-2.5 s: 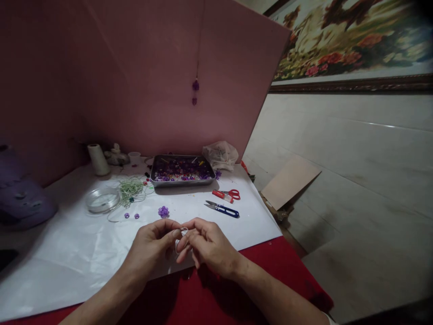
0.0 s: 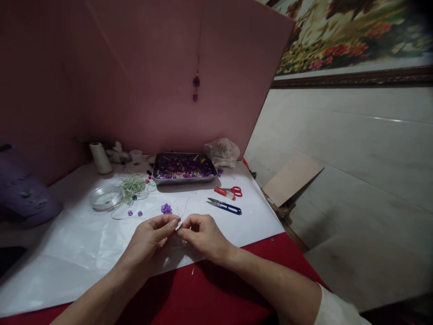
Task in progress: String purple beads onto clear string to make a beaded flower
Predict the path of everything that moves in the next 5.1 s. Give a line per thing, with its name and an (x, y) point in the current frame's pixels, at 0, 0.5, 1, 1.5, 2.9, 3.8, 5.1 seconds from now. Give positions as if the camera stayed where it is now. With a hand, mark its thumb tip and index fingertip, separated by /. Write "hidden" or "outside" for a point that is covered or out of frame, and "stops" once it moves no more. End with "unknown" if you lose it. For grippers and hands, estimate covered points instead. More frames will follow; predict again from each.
thin pale string: (179, 226) (177, 234) (176, 241) (175, 245) (187, 264) (178, 232) (188, 230)
left hand: (182, 221)/(178, 223) (181, 219)/(177, 227) (181, 216)/(177, 228) (182, 217)/(177, 227) (199, 232)/(192, 243) (179, 217)/(176, 221) (190, 225)/(187, 231)
right hand: (177, 232)/(180, 237) (179, 250)/(181, 255) (179, 267)/(182, 268) (181, 294)/(186, 288) (193, 211)/(197, 220) (183, 231)/(189, 241) (191, 223)/(192, 228)

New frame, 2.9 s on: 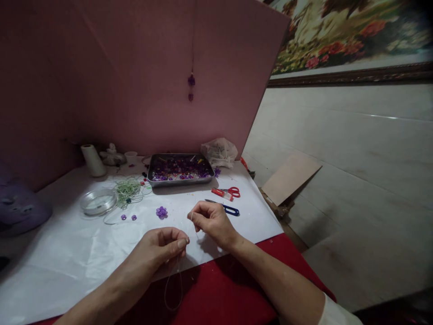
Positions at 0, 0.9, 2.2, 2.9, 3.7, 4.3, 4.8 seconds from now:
thin pale string: (181, 271) (172, 237) (183, 234) (185, 232) (186, 237) stops
left hand: (194, 237)/(187, 249) (173, 221)/(170, 225) (184, 229)/(181, 236) (188, 231)/(184, 234) (188, 235)/(184, 239) (189, 230)/(186, 244) (183, 227)/(181, 233)
right hand: (188, 214)/(192, 223) (177, 236)/(183, 246) (185, 227)/(186, 233) (187, 225)/(187, 231) (184, 227)/(186, 232) (182, 230)/(182, 231) (187, 222)/(182, 223)

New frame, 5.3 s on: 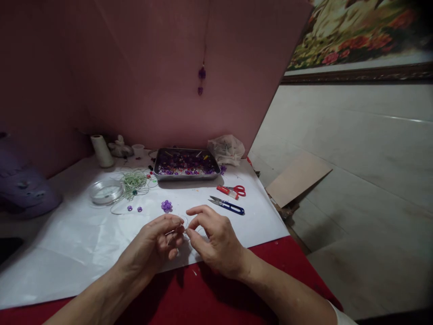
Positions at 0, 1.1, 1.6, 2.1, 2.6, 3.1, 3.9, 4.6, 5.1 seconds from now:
thin pale string: (185, 231) (183, 229) (191, 231) (184, 230) (189, 235) (192, 236) (191, 238) (186, 235) (191, 242)
left hand: (184, 221)/(182, 223) (182, 216)/(181, 229) (183, 216)/(179, 222) (184, 217)/(181, 225) (188, 221)/(187, 227) (192, 226)/(189, 234) (187, 223)/(186, 228) (183, 216)/(180, 225) (188, 219)/(186, 230)
right hand: (192, 231)/(187, 235) (192, 232)/(192, 235) (206, 222)/(195, 223) (184, 223)/(184, 219) (190, 222)/(192, 229) (193, 218)/(193, 225) (193, 222)/(193, 220) (192, 239)/(190, 249) (188, 227)/(191, 234)

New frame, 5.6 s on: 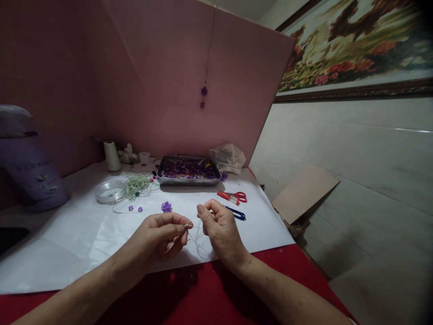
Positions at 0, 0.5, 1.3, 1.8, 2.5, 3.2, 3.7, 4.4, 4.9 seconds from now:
thin pale string: (198, 235) (192, 237) (182, 231) (181, 229) (194, 235) (195, 232) (201, 230) (190, 229) (208, 219)
left hand: (191, 225)/(193, 227) (182, 214)/(176, 224) (179, 215)/(174, 225) (180, 217)/(171, 231) (186, 218)/(188, 225) (182, 213)/(173, 226) (181, 210)/(182, 218) (191, 222)/(184, 232) (193, 262)/(197, 276)
right hand: (199, 206)/(202, 219) (190, 218)/(193, 221) (189, 224)/(189, 232) (188, 233)/(185, 244) (194, 210)/(196, 223) (193, 223)/(199, 229) (203, 212)/(206, 217) (189, 216)/(189, 226) (210, 195)/(209, 197)

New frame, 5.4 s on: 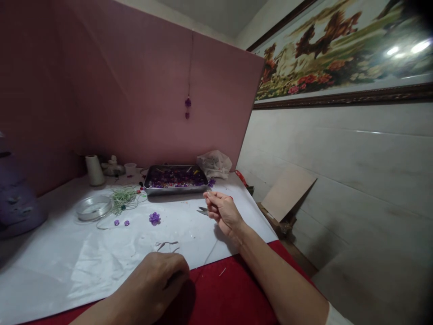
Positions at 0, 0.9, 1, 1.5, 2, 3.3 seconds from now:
thin pale string: (202, 226) (206, 245) (206, 244) (194, 241) (173, 240) (165, 241)
left hand: (185, 271)/(185, 288) (170, 253)/(172, 265) (170, 251)/(171, 265) (171, 228)/(174, 222) (173, 230)/(173, 239) (127, 195)/(127, 195)
right hand: (207, 193)/(207, 195) (216, 187)/(216, 189) (216, 187)/(217, 189) (185, 216)/(184, 221) (177, 235)/(173, 241) (181, 229)/(179, 233)

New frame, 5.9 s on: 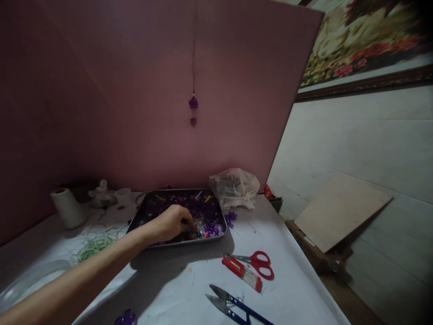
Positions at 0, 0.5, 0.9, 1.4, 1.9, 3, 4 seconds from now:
purple bead: hidden hidden (168, 224) outside outside hidden outside
left hand: (188, 229)/(194, 230) (192, 229)/(192, 226) (170, 221)/(166, 225) outside/(164, 322) outside/(168, 300) (213, 228)/(215, 223) outside

